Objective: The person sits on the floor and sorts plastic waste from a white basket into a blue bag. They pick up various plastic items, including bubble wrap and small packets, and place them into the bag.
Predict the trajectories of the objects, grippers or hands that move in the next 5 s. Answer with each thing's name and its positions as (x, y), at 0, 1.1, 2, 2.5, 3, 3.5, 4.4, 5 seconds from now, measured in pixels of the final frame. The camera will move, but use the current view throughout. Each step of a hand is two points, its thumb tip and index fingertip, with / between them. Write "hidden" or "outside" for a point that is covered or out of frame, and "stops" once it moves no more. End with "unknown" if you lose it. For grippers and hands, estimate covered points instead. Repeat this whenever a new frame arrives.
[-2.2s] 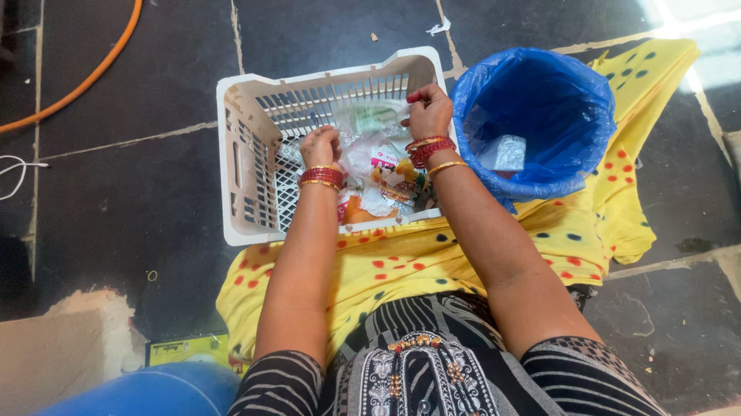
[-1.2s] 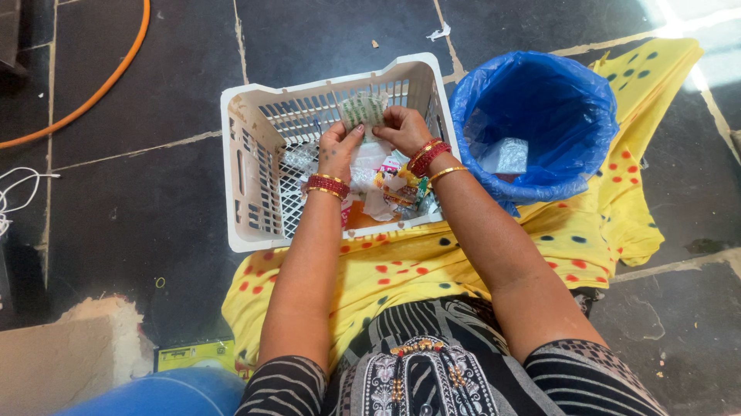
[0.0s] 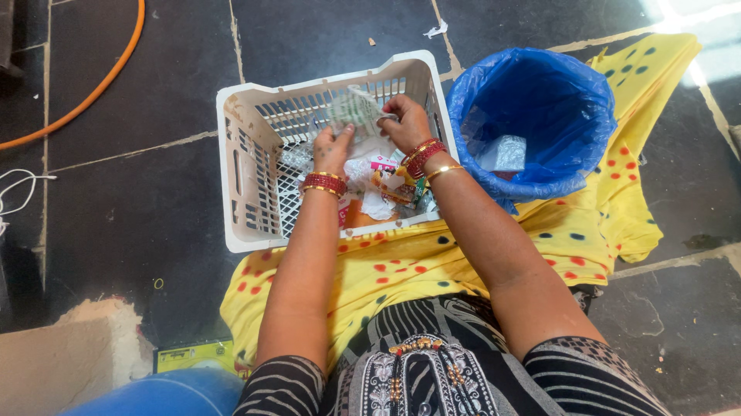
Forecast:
green-printed plastic wrapper: (354, 111) (364, 107) (369, 128) (351, 125) (360, 142) (369, 129) (491, 144) (491, 144)
left hand: (351, 128)/(353, 125) (357, 123)/(368, 130) (336, 130)/(338, 120) (337, 120)/(318, 113) (353, 126)/(340, 104) (344, 127)/(345, 119) (369, 134)/(370, 132) (412, 164)/(403, 147)
right hand: (380, 120)/(385, 113) (370, 130)/(381, 117) (393, 121)/(383, 115) (387, 130)/(373, 125) (368, 139)/(368, 133) (390, 118)/(376, 118) (412, 217)/(407, 209) (420, 224)/(414, 210)

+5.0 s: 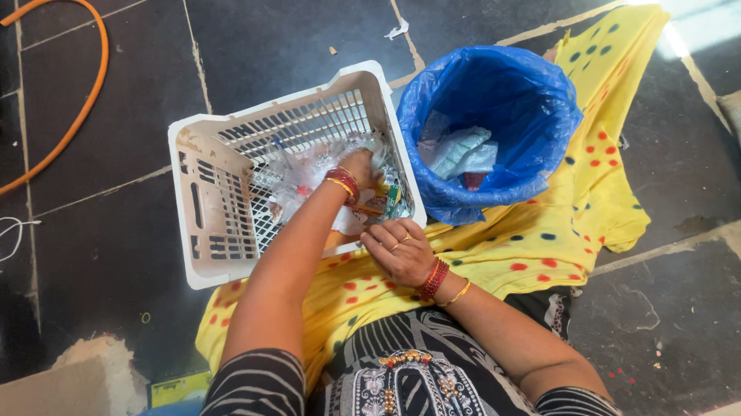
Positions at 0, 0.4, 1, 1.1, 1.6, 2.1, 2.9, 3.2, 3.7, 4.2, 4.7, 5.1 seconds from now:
translucent white plastic wrapper: (362, 144) (374, 148) (342, 124) (339, 135) (320, 154) (323, 138) (311, 148) (314, 151) (328, 139) (304, 147) (328, 173) (327, 181)
yellow dotted cloth: (475, 254) (475, 254) (475, 254) (475, 254) (475, 254) (475, 254) (475, 254) (475, 254) (475, 254) (475, 254) (470, 254) (469, 274)
left hand: (380, 175)/(370, 158) (377, 186)/(382, 158) (346, 140)/(339, 135) (338, 151)/(333, 146) (305, 145)/(314, 149) (302, 153)/(301, 147) (299, 159)/(288, 133) (304, 166)/(297, 137) (297, 151)/(290, 140) (308, 157)/(301, 136) (326, 172)/(321, 151) (322, 177)/(316, 154)
right hand: (374, 246)/(365, 234) (378, 248)/(369, 235) (373, 250)/(371, 236) (369, 253)/(371, 237) (318, 182)/(315, 135) (349, 131)/(344, 130) (344, 148)/(335, 137) (325, 139)/(331, 128) (351, 125)/(353, 122) (311, 146)/(321, 132) (633, 41)/(629, 46) (581, 69)/(593, 63)

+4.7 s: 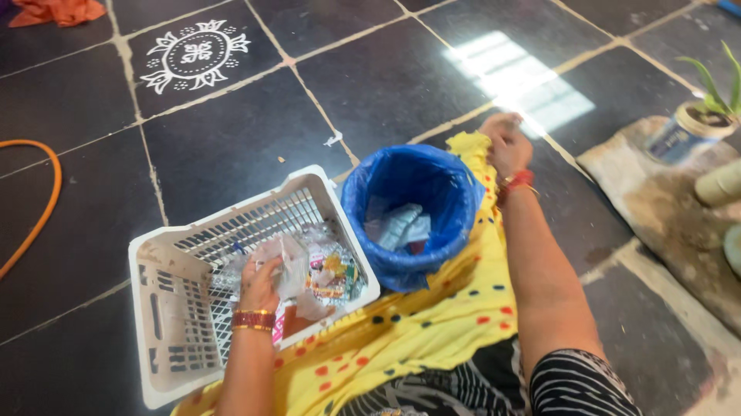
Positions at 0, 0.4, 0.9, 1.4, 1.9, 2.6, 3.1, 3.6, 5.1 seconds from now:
translucent white plastic wrapper: (281, 261) (281, 269) (281, 270) (288, 275) (290, 275) (283, 269) (282, 269) (280, 268) (267, 251)
white plastic basket: (249, 283) (249, 283) (249, 283) (249, 283) (249, 283) (249, 283) (249, 283) (249, 283) (254, 268)
bin lined with blue bag: (411, 213) (411, 213) (411, 213) (411, 213) (411, 213) (411, 213) (411, 213) (393, 202) (402, 202)
yellow dotted cloth: (428, 318) (437, 332) (452, 308) (443, 308) (447, 305) (438, 300) (379, 337) stops
left hand: (280, 261)/(273, 243) (276, 266)/(269, 246) (272, 265)/(272, 247) (276, 267)/(276, 250) (278, 270)/(276, 253) (274, 264)/(269, 246) (276, 264)/(270, 249) (275, 262)/(269, 247) (260, 248)/(256, 236)
right hand: (495, 132)/(493, 135) (473, 153)/(481, 147) (516, 91)/(519, 89) (461, 148)/(464, 142) (450, 126)/(449, 120) (526, 215)/(532, 216) (408, 227)/(418, 200) (396, 251)/(393, 242) (337, 306)/(332, 307)

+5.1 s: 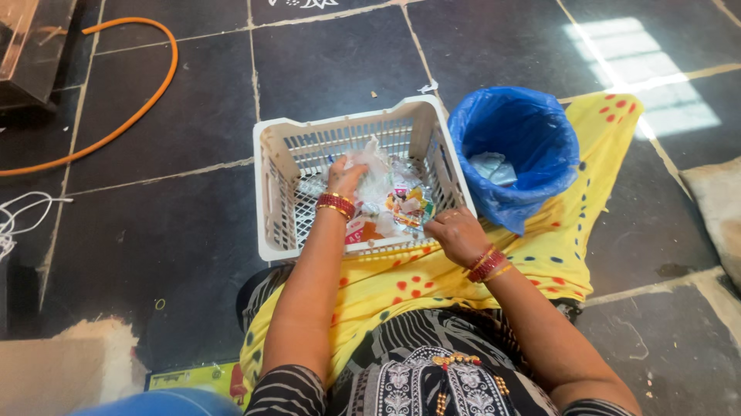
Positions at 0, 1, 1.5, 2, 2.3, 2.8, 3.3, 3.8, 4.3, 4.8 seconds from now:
translucent white plastic wrapper: (370, 171) (386, 146) (384, 157) (384, 159) (380, 158) (375, 156) (384, 159) (378, 157) (385, 152) (386, 144)
left hand: (367, 166)/(364, 155) (379, 146)/(369, 142) (377, 164)/(368, 148) (372, 163)/(361, 151) (362, 157)/(359, 152) (364, 155)/(361, 153) (369, 157)/(365, 154) (364, 154)/(362, 151) (383, 162)/(374, 150) (390, 165)/(388, 147)
right hand: (433, 232)/(428, 232) (433, 225)/(425, 222) (406, 151)/(414, 131) (393, 152)/(397, 145) (393, 156)/(395, 149) (400, 137)/(402, 141) (410, 144)/(406, 141) (389, 154)/(390, 154) (385, 155)/(393, 153) (386, 152)/(388, 149)

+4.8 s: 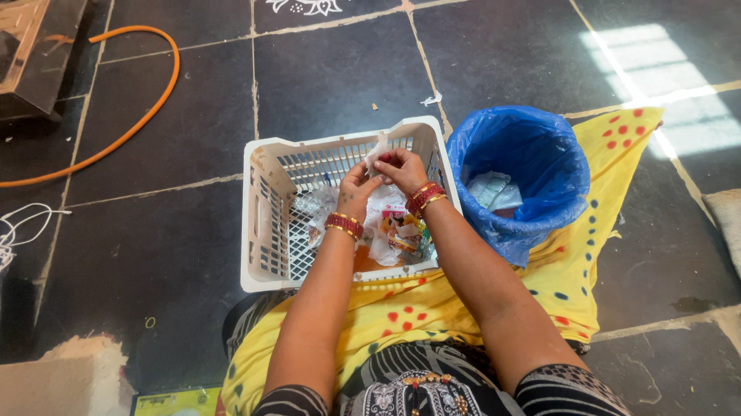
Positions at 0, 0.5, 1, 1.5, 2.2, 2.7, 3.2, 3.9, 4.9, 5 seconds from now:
translucent white plastic wrapper: (377, 155) (376, 151) (381, 151) (396, 150) (361, 158) (366, 154) (369, 169) (358, 163) (353, 172) (354, 168)
left hand: (380, 177)/(378, 158) (374, 172)/(375, 162) (370, 167)/(373, 164) (344, 159)/(344, 150) (337, 161)/(339, 156) (350, 160)/(350, 155) (349, 167)/(350, 164) (353, 164)/(348, 156) (310, 170)/(318, 162) (312, 168)/(330, 159)
right hand: (378, 162)/(380, 159) (377, 161)/(381, 158) (380, 155)/(385, 151) (406, 144)/(409, 140) (402, 137)/(408, 137) (389, 161)/(390, 155) (392, 155)/(389, 148) (378, 158)/(388, 151) (392, 168)/(381, 160) (391, 166)/(379, 157)

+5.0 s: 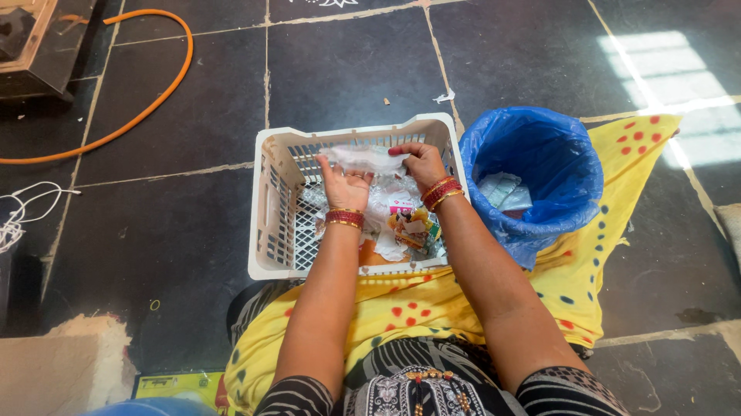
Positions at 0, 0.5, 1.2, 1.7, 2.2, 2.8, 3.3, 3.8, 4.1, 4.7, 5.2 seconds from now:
translucent white plastic wrapper: (365, 161) (360, 161) (380, 172) (375, 151) (376, 153) (379, 166) stops
left hand: (323, 159)/(341, 151) (361, 161)/(356, 153) (358, 159)/(368, 151) (378, 165)/(374, 154) (377, 161)/(374, 156) (372, 166)/(371, 158) (361, 166)/(365, 155) (377, 162)/(374, 155) (372, 168)/(375, 161) (378, 170)/(372, 159) (380, 166)/(375, 159)
right hand: (403, 161)/(391, 152) (393, 155)/(391, 153) (397, 159)/(388, 157) (386, 163)/(391, 144) (384, 166)/(383, 157) (394, 160)/(389, 158) (388, 168)/(384, 156) (388, 162)/(389, 153) (391, 163)/(389, 159) (390, 164)/(386, 158) (395, 160)/(393, 159)

